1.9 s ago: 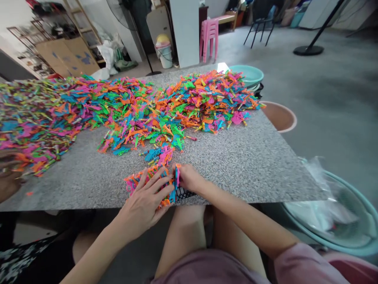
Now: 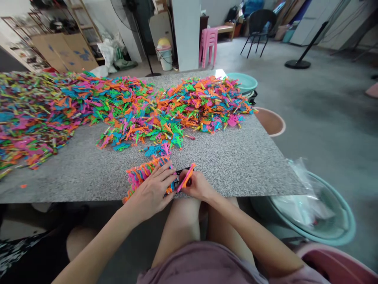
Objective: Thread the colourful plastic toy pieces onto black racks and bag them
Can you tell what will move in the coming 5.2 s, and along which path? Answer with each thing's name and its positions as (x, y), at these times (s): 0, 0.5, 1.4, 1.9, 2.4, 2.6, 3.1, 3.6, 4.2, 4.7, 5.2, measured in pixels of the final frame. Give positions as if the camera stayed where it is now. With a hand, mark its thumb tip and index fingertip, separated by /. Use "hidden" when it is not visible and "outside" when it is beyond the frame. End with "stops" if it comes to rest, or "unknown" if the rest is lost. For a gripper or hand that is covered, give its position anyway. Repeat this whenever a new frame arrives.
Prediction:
black rack with threaded toys: (162, 181) (163, 181) (154, 189) (160, 180) (162, 181) (161, 182) (158, 182) (159, 182) (155, 181) stops
green and pink toy pieces: hidden hidden hidden (197, 164) (197, 160) (195, 156) (172, 168) hidden hidden hidden hidden
orange and pink toy pieces: hidden hidden hidden hidden hidden hidden (222, 159) (222, 159) (191, 165) (173, 181) hidden
left hand: (173, 188)/(180, 177) (173, 189)/(180, 177) (164, 201)/(169, 192) (170, 189)/(174, 183) (169, 192)/(173, 185) (169, 191)/(173, 185) (169, 191)/(173, 186) (170, 189)/(176, 180) (172, 189)/(175, 182) (173, 189)/(180, 171) (173, 187)/(176, 177)
right hand: (181, 185)/(182, 182) (181, 190)/(183, 190) (140, 167)/(136, 157) (202, 151)/(196, 149) (204, 157)/(199, 153) (203, 162)/(199, 159) (172, 173)/(169, 171) (199, 168)/(192, 161) (183, 181)/(182, 177) (176, 187)/(174, 181) (221, 159)/(219, 154)

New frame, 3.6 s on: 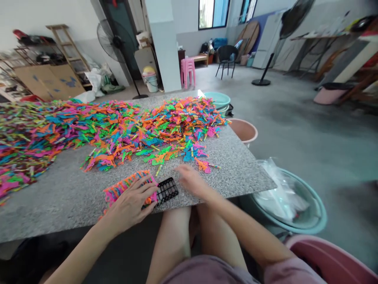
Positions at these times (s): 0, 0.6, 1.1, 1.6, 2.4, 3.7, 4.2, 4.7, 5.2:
black rack with threaded toys: (145, 193) (140, 194) (141, 192) (141, 194) (140, 192) (139, 192) (140, 192) (139, 192) (135, 193)
orange and pink toy pieces: (204, 166) (176, 175) (160, 192) hidden hidden hidden hidden hidden hidden
blue toy pieces: (188, 155) (188, 155) (188, 155) (188, 155) (192, 180) (154, 173) hidden hidden hidden
pink and blue toy pieces: hidden hidden hidden hidden hidden (197, 159) (190, 168) (181, 164) (160, 186)
left hand: (155, 199)/(161, 190) (157, 199)/(160, 192) (158, 198)/(164, 180) (158, 196)/(161, 187) (158, 196)/(161, 187) (155, 195)/(162, 186) (157, 204)/(162, 180) (158, 196)/(162, 181) (160, 194)/(164, 176)
right hand: (183, 176)/(176, 171) (169, 191)/(168, 187) (163, 198)/(162, 193) (203, 166)/(202, 161) (206, 177)/(205, 178) (155, 181)/(151, 181) (196, 177)/(191, 177) (183, 174)/(182, 170) (165, 194)/(164, 192)

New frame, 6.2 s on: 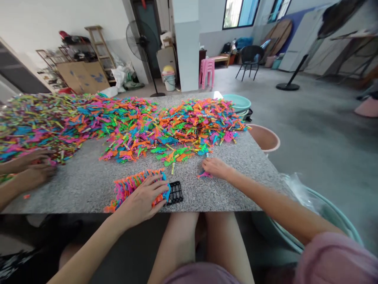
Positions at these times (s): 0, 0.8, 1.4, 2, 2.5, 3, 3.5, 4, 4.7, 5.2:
black rack with threaded toys: (148, 194) (149, 191) (147, 193) (146, 193) (147, 191) (145, 193) (144, 191) (143, 191) (141, 191) (136, 192)
blue and pink toy pieces: (205, 174) (170, 180) (175, 171) (165, 180) hidden hidden hidden hidden hidden hidden
green and blue toy pieces: (204, 150) (204, 150) (204, 150) (204, 150) (215, 155) (190, 185) (170, 189) hidden hidden hidden
green and orange toy pieces: hidden hidden hidden hidden hidden (168, 160) (168, 160) (167, 160) (169, 178) hidden
left hand: (164, 198)/(170, 191) (163, 197)/(170, 190) (163, 197)/(169, 190) (165, 197)/(174, 185) (167, 198)/(172, 191) (167, 198)/(173, 189) (171, 204)/(176, 180) (170, 195)/(172, 186) (161, 199)/(168, 188) (161, 201)/(168, 190)
right hand: (207, 166)/(206, 168) (171, 184)/(166, 180) (168, 182)/(167, 178) (167, 183)/(163, 181) (213, 161)/(215, 163) (179, 196)/(183, 191) (174, 201)/(174, 191) (171, 169)/(176, 161) (167, 184)/(165, 180) (187, 163)/(182, 158)

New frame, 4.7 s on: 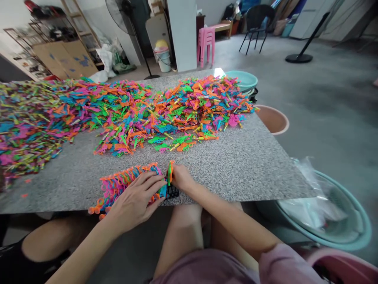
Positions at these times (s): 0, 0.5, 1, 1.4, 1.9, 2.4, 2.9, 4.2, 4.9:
black rack with threaded toys: (139, 189) (134, 190) (135, 189) (136, 189) (133, 190) (131, 191) (130, 189) (133, 187) (129, 189)
orange and green toy pieces: hidden hidden (204, 158) (199, 153) (176, 181) hidden hidden hidden hidden
green toy pieces: hidden hidden hidden hidden hidden (179, 144) (184, 151) (163, 166) hidden
orange toy pieces: hidden hidden hidden hidden hidden hidden hidden (193, 151) (186, 161)
left hand: (163, 196)/(169, 183) (163, 198)/(170, 185) (165, 194)/(170, 186) (164, 193)/(169, 187) (166, 199)/(170, 176) (167, 188)/(168, 179) (166, 189)/(168, 178) (165, 189)/(169, 177) (168, 195)/(171, 172)
right hand: (169, 176)/(166, 172) (189, 153)/(184, 148) (214, 162)/(204, 160) (197, 171)/(201, 167) (175, 192)/(174, 185) (172, 186)/(169, 175) (199, 156)/(199, 156) (163, 173)/(158, 170) (185, 173)/(188, 165)

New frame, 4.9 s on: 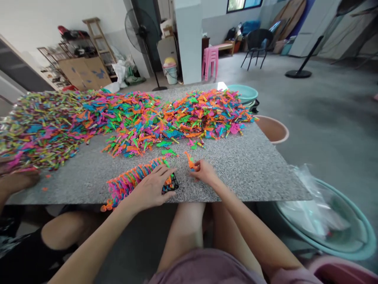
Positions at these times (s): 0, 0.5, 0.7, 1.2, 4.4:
black rack with threaded toys: (142, 184) (140, 184) (139, 186) (136, 184) (216, 174)
orange toy pieces: (191, 162) (174, 173) (172, 178) hidden hidden
left hand: (174, 192)/(177, 171) (173, 185)/(175, 171) (174, 182)/(176, 169) (172, 183)/(174, 178) (244, 141)/(232, 142)
right hand: (189, 175)/(192, 167) (175, 186)/(175, 183) (172, 185)/(171, 183) (200, 151)/(199, 148) (299, 160)/(303, 165)

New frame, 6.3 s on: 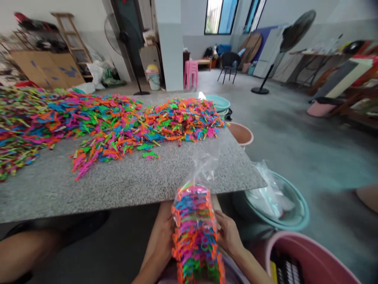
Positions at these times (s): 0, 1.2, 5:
black rack with threaded toys: (196, 235) (189, 241) hidden
clear plastic bag: (197, 197) (190, 210) hidden
left hand: (180, 215)/(185, 213) (162, 245)/(164, 259) (177, 218)/(178, 217)
right hand: (209, 221)/(207, 225) (222, 254)/(221, 266) unknown

